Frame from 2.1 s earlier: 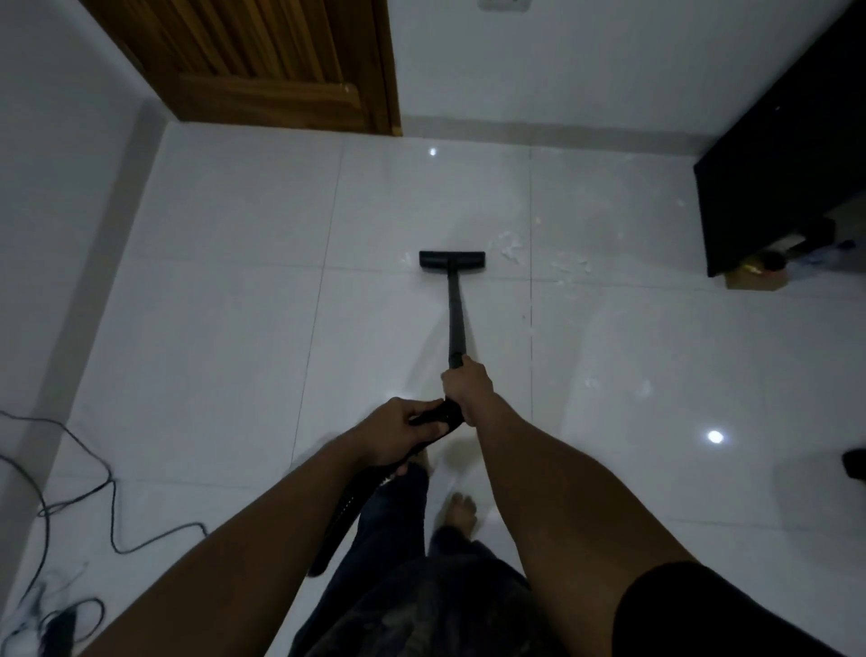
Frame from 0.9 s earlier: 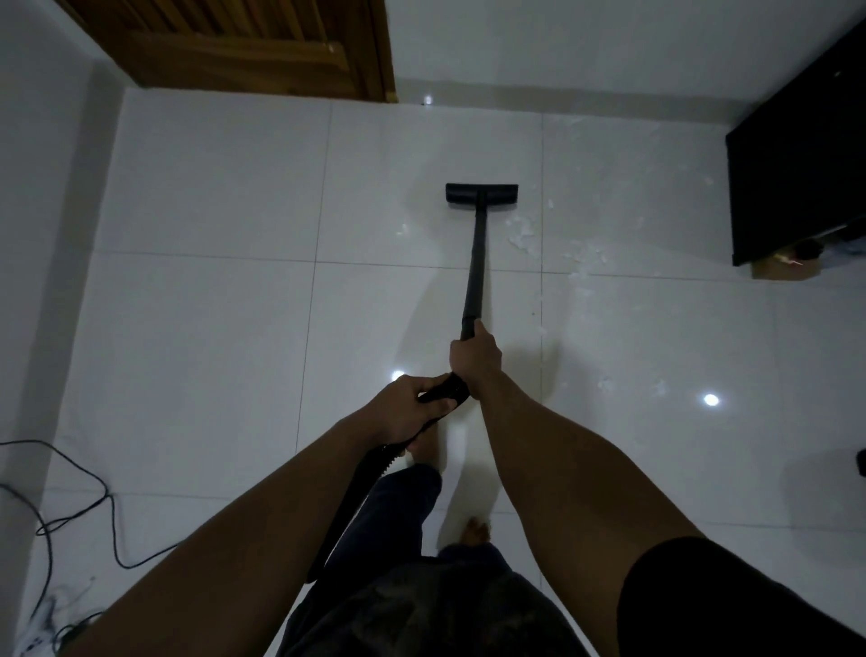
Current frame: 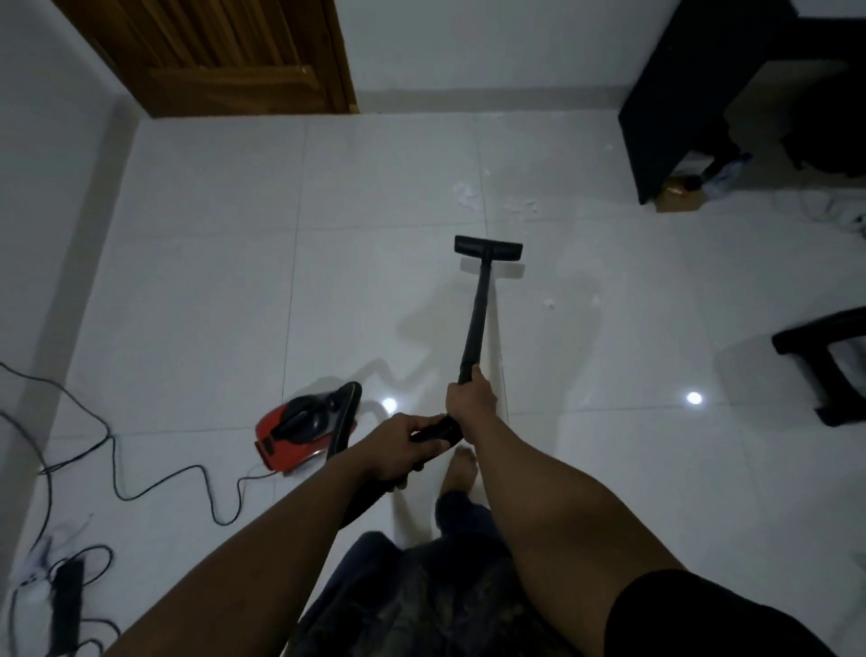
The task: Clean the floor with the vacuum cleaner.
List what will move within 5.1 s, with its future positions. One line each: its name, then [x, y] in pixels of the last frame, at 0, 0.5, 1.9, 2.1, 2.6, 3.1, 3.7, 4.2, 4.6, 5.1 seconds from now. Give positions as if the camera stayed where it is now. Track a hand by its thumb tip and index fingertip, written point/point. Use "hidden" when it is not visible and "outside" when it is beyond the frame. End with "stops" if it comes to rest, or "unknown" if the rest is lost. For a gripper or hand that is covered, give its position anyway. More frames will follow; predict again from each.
black vacuum wand with hose and floor nozzle: [475, 339] [464, 590] [557, 552] [554, 497] [530, 359] [517, 250] [498, 181] [482, 148] [484, 109] [484, 69]
left hand: [447, 438]/[447, 410] outside outside [577, 654]/[555, 639] [550, 451]/[542, 442] [528, 312]/[522, 311] [507, 232]/[504, 239] [477, 189]/[479, 191] [483, 140]/[485, 149] [486, 96]/[485, 98]
right hand: [459, 386]/[478, 361] [442, 620]/[463, 586] [544, 605]/[555, 563] [544, 554]/[553, 520] [524, 411]/[531, 387] [512, 302]/[519, 284] [496, 230]/[504, 219] [475, 195]/[487, 188] [475, 159]/[487, 155] [481, 113]/[490, 111]

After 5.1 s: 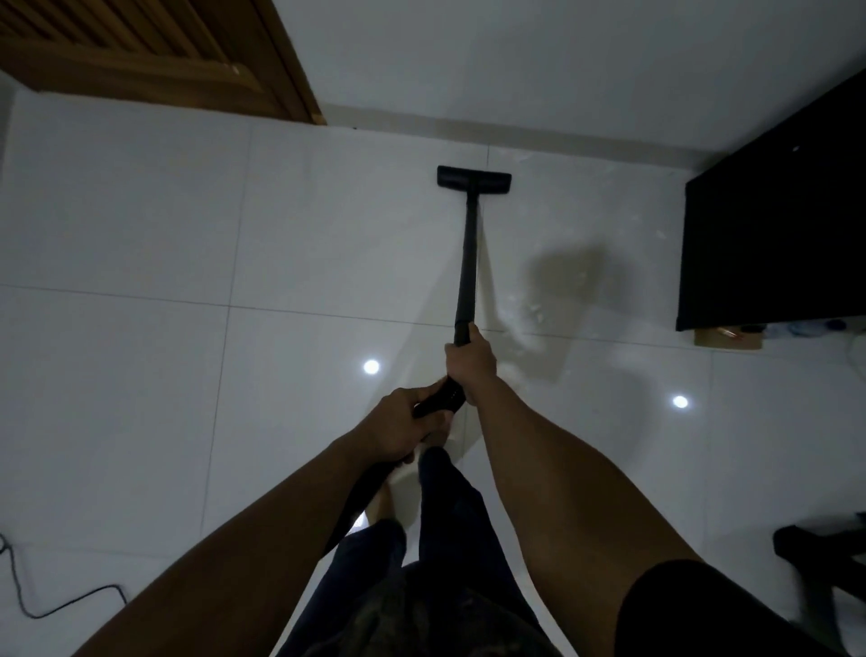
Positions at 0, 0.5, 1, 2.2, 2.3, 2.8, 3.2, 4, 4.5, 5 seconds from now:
black vacuum wand with hose and floor nozzle: [467, 284] [491, 237] [475, 248] outside outside outside outside outside outside outside
left hand: [446, 407]/[449, 380] [460, 349]/[458, 326] [445, 368]/[444, 342] outside outside outside outside outside outside outside
right hand: [453, 344]/[472, 319] [470, 299]/[492, 277] [455, 312]/[478, 288] outside outside outside outside outside outside outside

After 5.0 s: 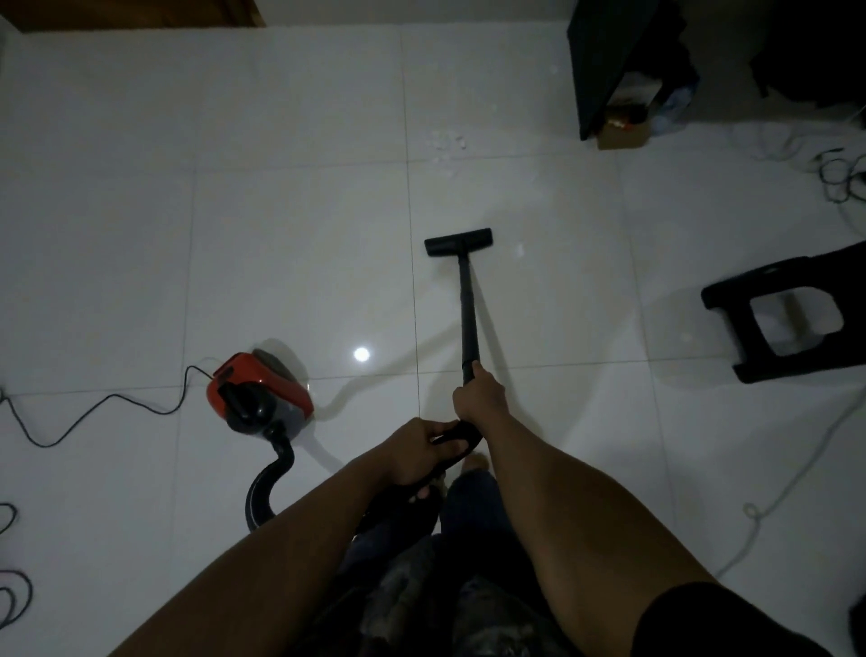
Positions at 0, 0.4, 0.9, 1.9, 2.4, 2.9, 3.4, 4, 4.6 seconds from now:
black vacuum wand with hose and floor nozzle: [468, 329] [467, 236] [469, 148] outside outside outside outside outside [461, 59]
left hand: [463, 438]/[462, 422] [465, 322]/[461, 312] [471, 214]/[461, 216] [418, 35]/[416, 48] outside outside outside outside [434, 145]/[435, 143]
right hand: [465, 390]/[478, 358] [460, 298]/[471, 272] [461, 213]/[473, 193] [422, 67]/[440, 57] outside outside outside outside [443, 130]/[465, 121]

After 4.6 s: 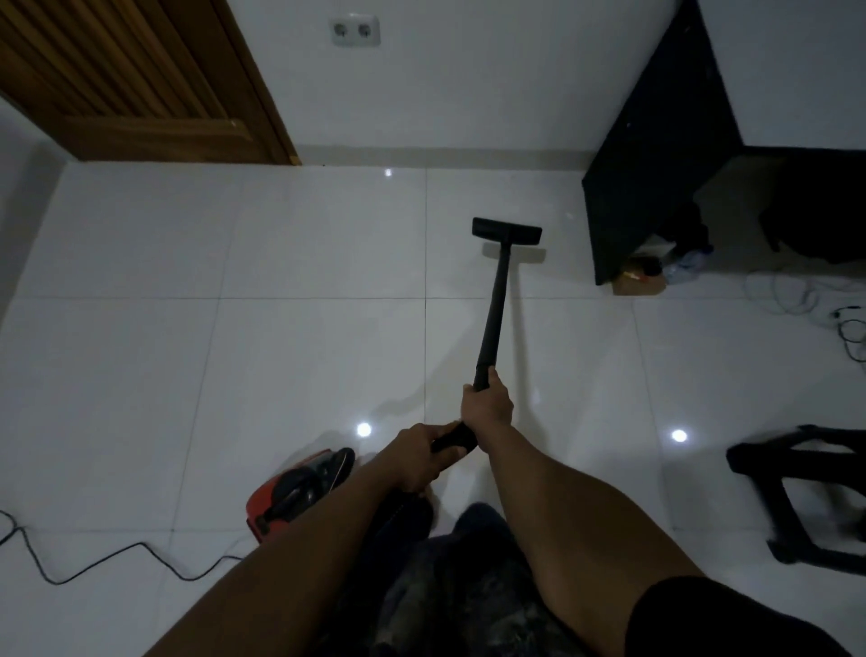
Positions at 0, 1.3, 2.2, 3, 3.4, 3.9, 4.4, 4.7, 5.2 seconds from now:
black vacuum wand with hose and floor nozzle: [492, 328] outside [594, 609] [600, 377] [611, 276] [588, 179] [556, 153] [576, 161] [654, 267]
left hand: [464, 444]/[464, 421] outside outside [632, 475]/[615, 463] [639, 348]/[621, 343] [604, 237]/[594, 238] [571, 206]/[556, 211] [586, 219]/[571, 225] [681, 356]/[653, 346]
right hand: [471, 383]/[493, 364] outside outside/[587, 630] [588, 428]/[597, 409] [598, 324]/[605, 311] [591, 218]/[592, 215] [553, 190]/[562, 185] [569, 198]/[576, 192] [637, 317]/[645, 303]

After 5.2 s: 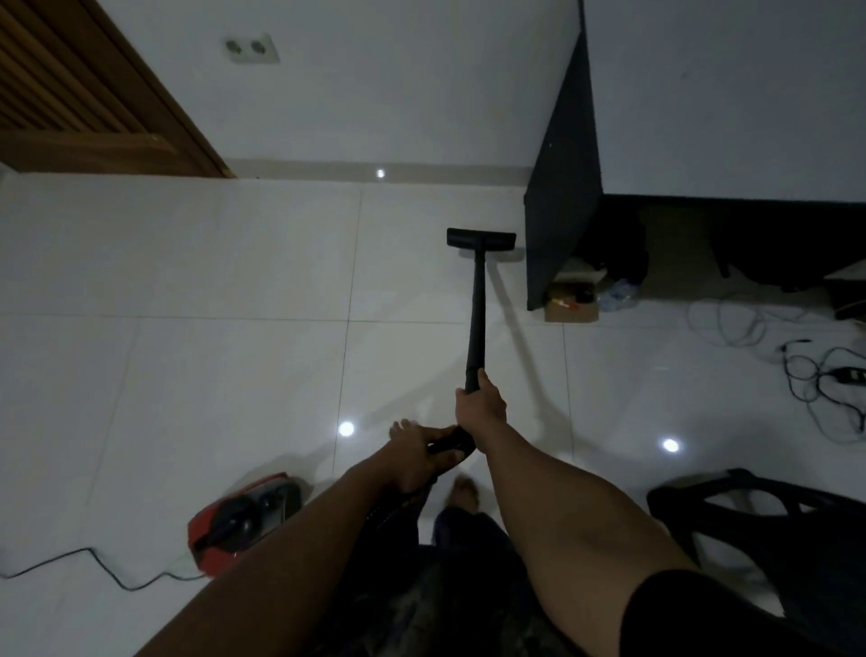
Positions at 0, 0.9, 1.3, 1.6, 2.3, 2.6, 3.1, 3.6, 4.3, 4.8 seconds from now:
black vacuum wand with hose and floor nozzle: [476, 336] outside outside outside outside [541, 621] [531, 420] [516, 277] [514, 173] [506, 167]
left hand: [466, 450]/[462, 428] outside outside outside outside outside [554, 543]/[523, 521] [520, 348]/[518, 343] [522, 224]/[512, 226] [512, 224]/[503, 219]
right hand: [461, 389]/[483, 369] outside outside outside outside outside/[537, 619] [520, 472]/[535, 446] [502, 325]/[512, 316] [507, 224]/[520, 217] [500, 213]/[511, 206]

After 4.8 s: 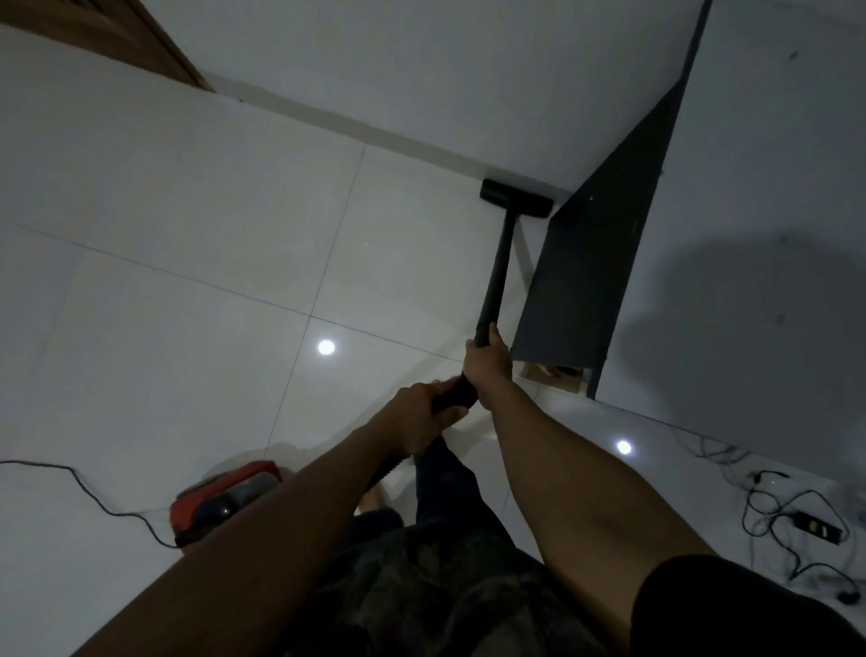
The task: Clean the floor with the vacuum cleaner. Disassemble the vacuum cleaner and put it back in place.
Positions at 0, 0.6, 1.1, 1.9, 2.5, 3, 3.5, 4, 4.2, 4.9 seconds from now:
black vacuum wand with hose and floor nozzle: [494, 289] [250, 418] outside outside outside outside outside [30, 514] [24, 519] [20, 513]
left hand: [463, 403]/[462, 373] [227, 509]/[219, 459] outside outside outside outside [3, 557]/outside [135, 534]/[156, 532] [145, 535]/[165, 531] [156, 537]/[159, 532]
right hand: [470, 339]/[493, 321] [259, 384]/[264, 389] outside outside outside outside [50, 554]/[26, 540] [81, 539]/[56, 524] [72, 545]/[48, 529] [74, 539]/[52, 524]

